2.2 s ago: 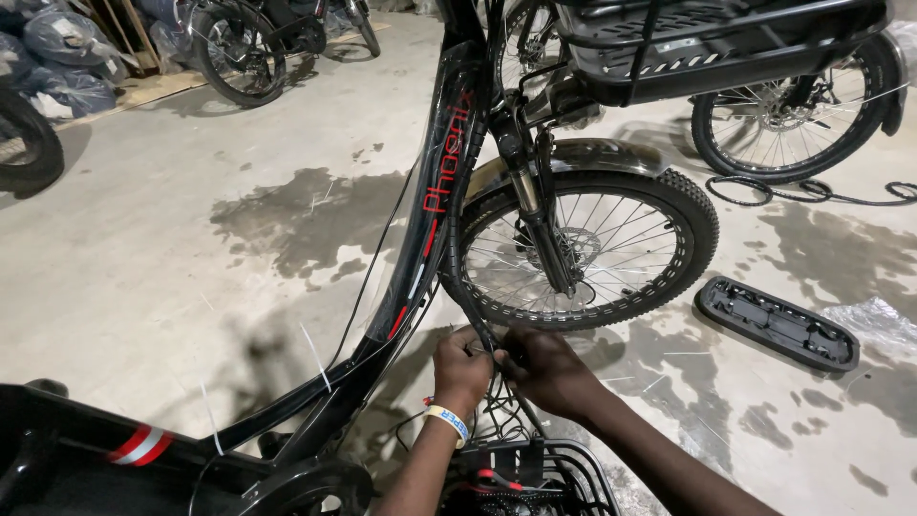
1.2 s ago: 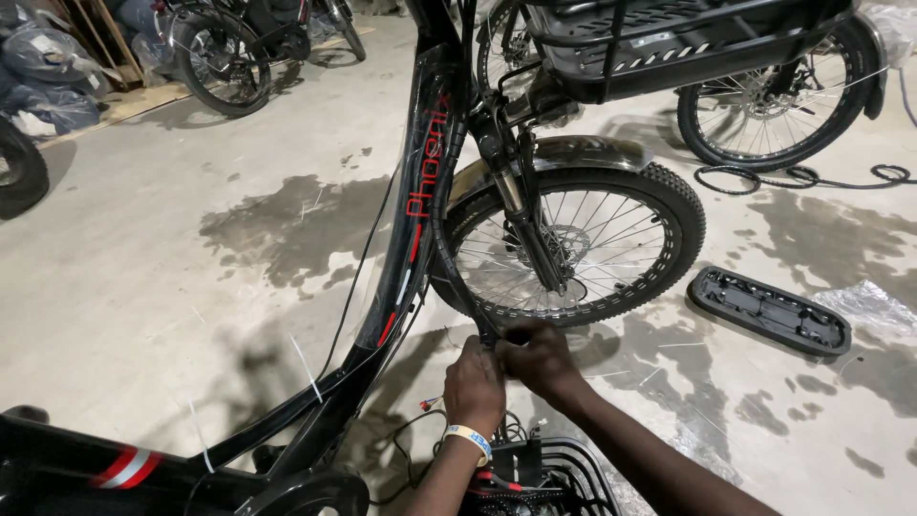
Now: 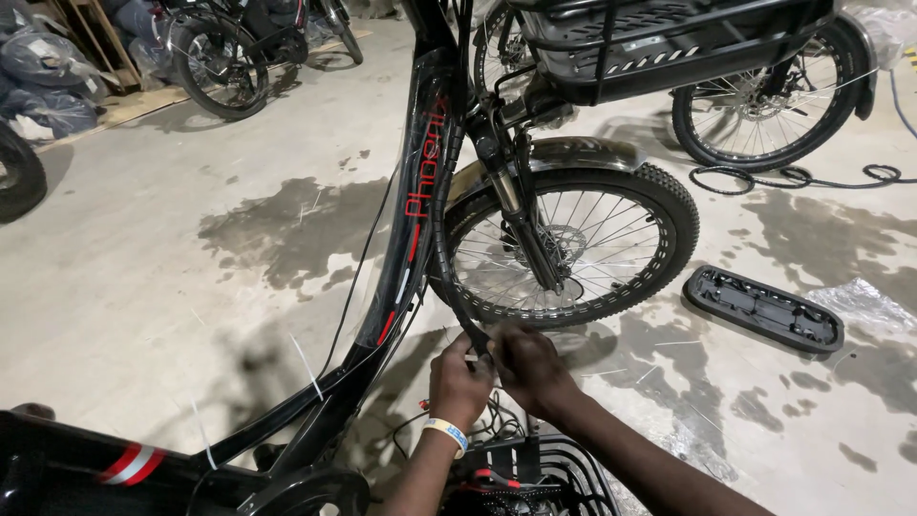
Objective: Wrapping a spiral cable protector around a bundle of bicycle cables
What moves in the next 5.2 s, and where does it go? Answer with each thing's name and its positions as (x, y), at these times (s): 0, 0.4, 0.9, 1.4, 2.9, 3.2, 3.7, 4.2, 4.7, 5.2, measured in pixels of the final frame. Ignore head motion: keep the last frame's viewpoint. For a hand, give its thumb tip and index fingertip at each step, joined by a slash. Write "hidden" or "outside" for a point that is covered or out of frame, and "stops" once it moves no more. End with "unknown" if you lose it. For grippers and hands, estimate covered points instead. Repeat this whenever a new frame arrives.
black cable bundle with spiral protector: (449, 284) (450, 285) (468, 282) (486, 279) (445, 288) (433, 288) (463, 288) (435, 292) (440, 302) (446, 311)
left hand: (486, 353)/(487, 335) (482, 363)/(483, 350) (486, 368)/(479, 343) (477, 368)/(477, 340) (470, 363)/(478, 357) (465, 356)/(473, 347) (478, 367)/(485, 372) (461, 350)/(464, 346) (442, 355)/(446, 352) (451, 387)/(454, 390)
right hand: (496, 350)/(495, 357) (492, 349)/(494, 341) (499, 347)/(491, 335) (498, 355)/(488, 350) (501, 370)/(493, 357) (503, 373)/(502, 348) (499, 385)/(491, 379) (480, 348)/(473, 346) (468, 366)/(461, 354) (475, 380)/(466, 371)

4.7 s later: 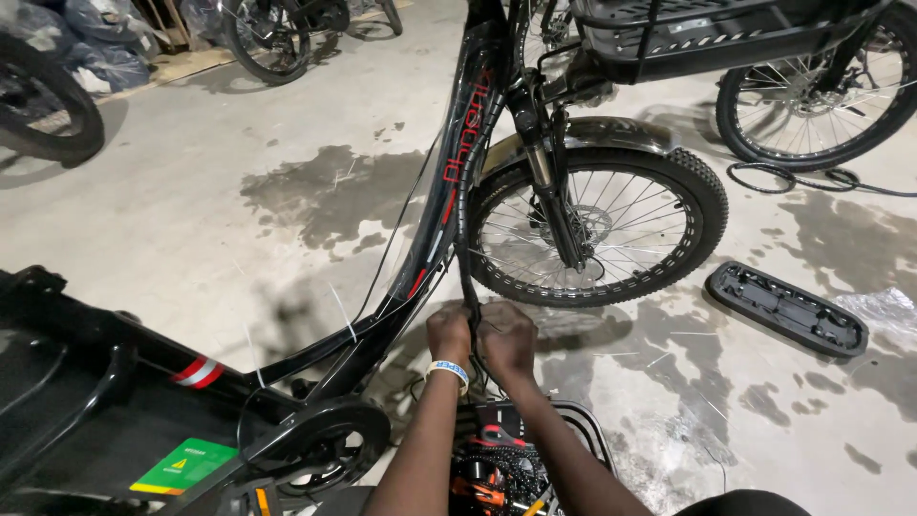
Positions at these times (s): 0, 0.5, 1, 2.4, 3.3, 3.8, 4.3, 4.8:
black cable bundle with spiral protector: (464, 261) (469, 266) (454, 264) (448, 232) (440, 230) (444, 231) (437, 240) (446, 247)
left hand: (462, 311)/(465, 309) (469, 334)/(471, 338) (474, 325)/(483, 321) (454, 299)/(455, 287) (460, 302)/(460, 290) (475, 305)/(471, 293) (456, 303)/(460, 290) (478, 315)/(473, 299)
right hand: (485, 319)/(479, 308) (491, 331)/(484, 323) (489, 317)/(489, 316) (471, 311)/(473, 291) (471, 303)/(461, 295) (475, 307)/(478, 299) (465, 320)/(464, 303) (475, 310)/(474, 303)

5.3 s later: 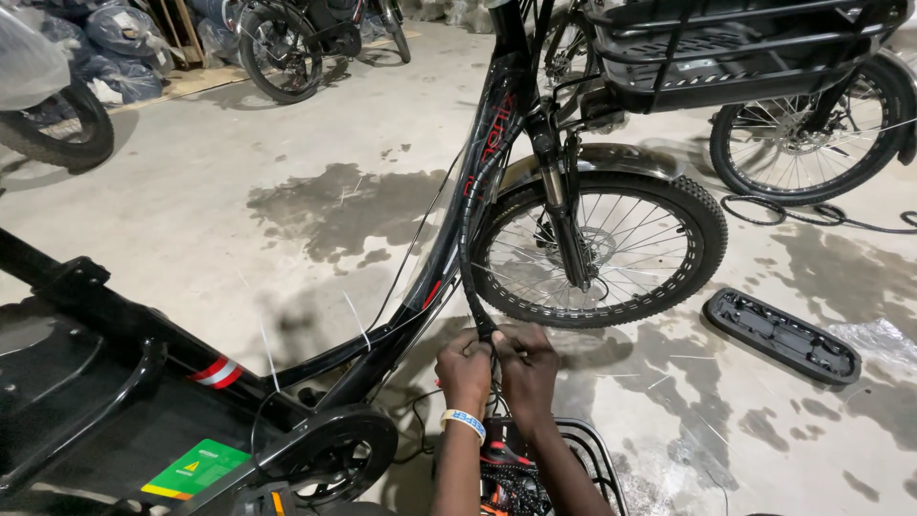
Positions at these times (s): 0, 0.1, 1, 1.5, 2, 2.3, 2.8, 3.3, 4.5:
black cable bundle with spiral protector: (464, 268) (465, 267) (494, 280) (489, 276) (491, 277) (488, 280) (479, 283) (466, 283) (475, 285)
left hand: (482, 349)/(491, 331) (488, 345)/(496, 337) (483, 349)/(491, 331) (485, 342)/(487, 328) (495, 338)/(496, 326) (487, 361)/(487, 347) (491, 355)/(492, 346) (483, 358)/(487, 351) (478, 352)/(484, 355)
right hand: (497, 336)/(489, 328) (499, 341)/(491, 330) (492, 350)/(497, 335) (496, 351)/(504, 344) (512, 345)/(503, 366) (507, 361)/(500, 369) (508, 367)/(499, 365) (505, 362)/(496, 365) (504, 348)/(498, 352)

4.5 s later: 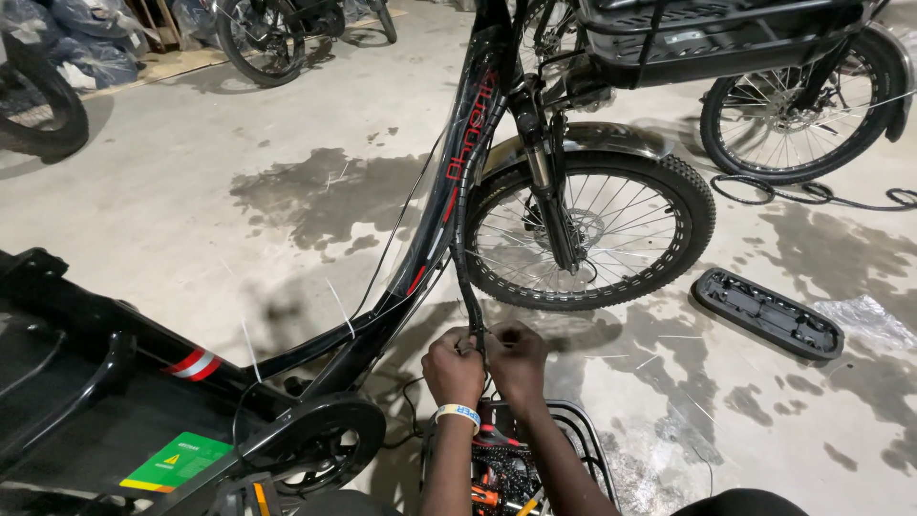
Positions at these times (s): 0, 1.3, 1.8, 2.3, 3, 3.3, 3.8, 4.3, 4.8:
black cable bundle with spiral protector: (461, 269) (488, 266) (473, 268) (453, 260) (445, 243) (449, 236) (440, 230) (434, 230) (447, 222)
left hand: (466, 337)/(472, 340) (465, 352)/(466, 336) (472, 344)/(479, 333) (464, 332)/(469, 315) (488, 320)/(486, 307) (475, 306)/(477, 302) (463, 303)/(467, 301) (471, 300)/(475, 285) (491, 296)/(505, 275)
right hand: (492, 333)/(486, 337) (488, 345)/(483, 355) (480, 347)/(488, 348) (482, 342)/(492, 342) (502, 318)/(502, 299) (499, 310)/(486, 299) (489, 303)/(481, 291) (480, 305)/(473, 299) (497, 300)/(492, 302)

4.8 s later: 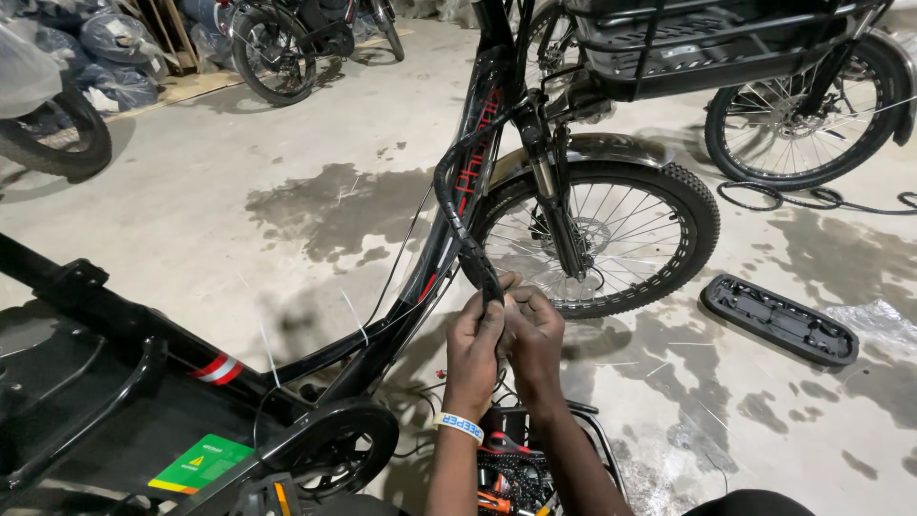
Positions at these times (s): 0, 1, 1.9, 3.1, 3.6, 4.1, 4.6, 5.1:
black cable bundle with spiral protector: (456, 229) (426, 244) (439, 232) (471, 217) (462, 221) (442, 196) (443, 230) (454, 242)
left hand: (499, 298)/(512, 278) (469, 315)/(485, 286) (475, 290)/(483, 276) (544, 292)/(533, 274) (532, 291)/(530, 280) (497, 237)/(490, 230) (505, 282)/(500, 284) (498, 311)/(512, 313)
right hand: (504, 303)/(499, 306) (468, 317)/(470, 303) (470, 295)/(465, 269) (522, 266)/(512, 249) (522, 269)/(524, 247) (515, 277)/(508, 262) (519, 310)/(518, 300) (526, 322)/(520, 304)

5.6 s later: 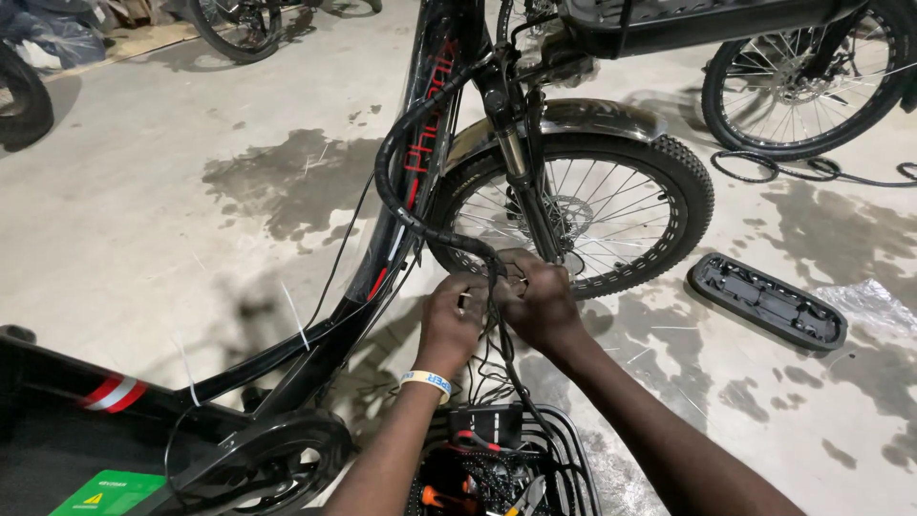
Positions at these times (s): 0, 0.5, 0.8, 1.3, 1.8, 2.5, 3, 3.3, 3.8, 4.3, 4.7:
black cable bundle with spiral protector: (411, 224) (402, 223) (405, 222) (385, 226) (387, 222) (388, 221) (395, 224) (387, 226) (397, 227) (406, 230) (398, 226)
left hand: (475, 288)/(485, 280) (469, 300)/(467, 285) (470, 300)/(464, 282) (454, 299)/(465, 294) (454, 305)/(463, 313) (451, 302)/(454, 291) (451, 302)/(460, 295) (446, 306)/(460, 297) (450, 305)/(454, 293) (462, 306)/(459, 290) (450, 313)/(451, 291)
right hand: (504, 291)/(497, 272) (488, 327)/(485, 300) (492, 322)/(488, 287) (468, 304)/(470, 289) (473, 298)/(478, 293) (480, 304)/(492, 317) (475, 301)/(471, 313) (463, 305)/(473, 323) (481, 319)/(483, 317) (490, 325)/(492, 326) (484, 319)/(492, 334)

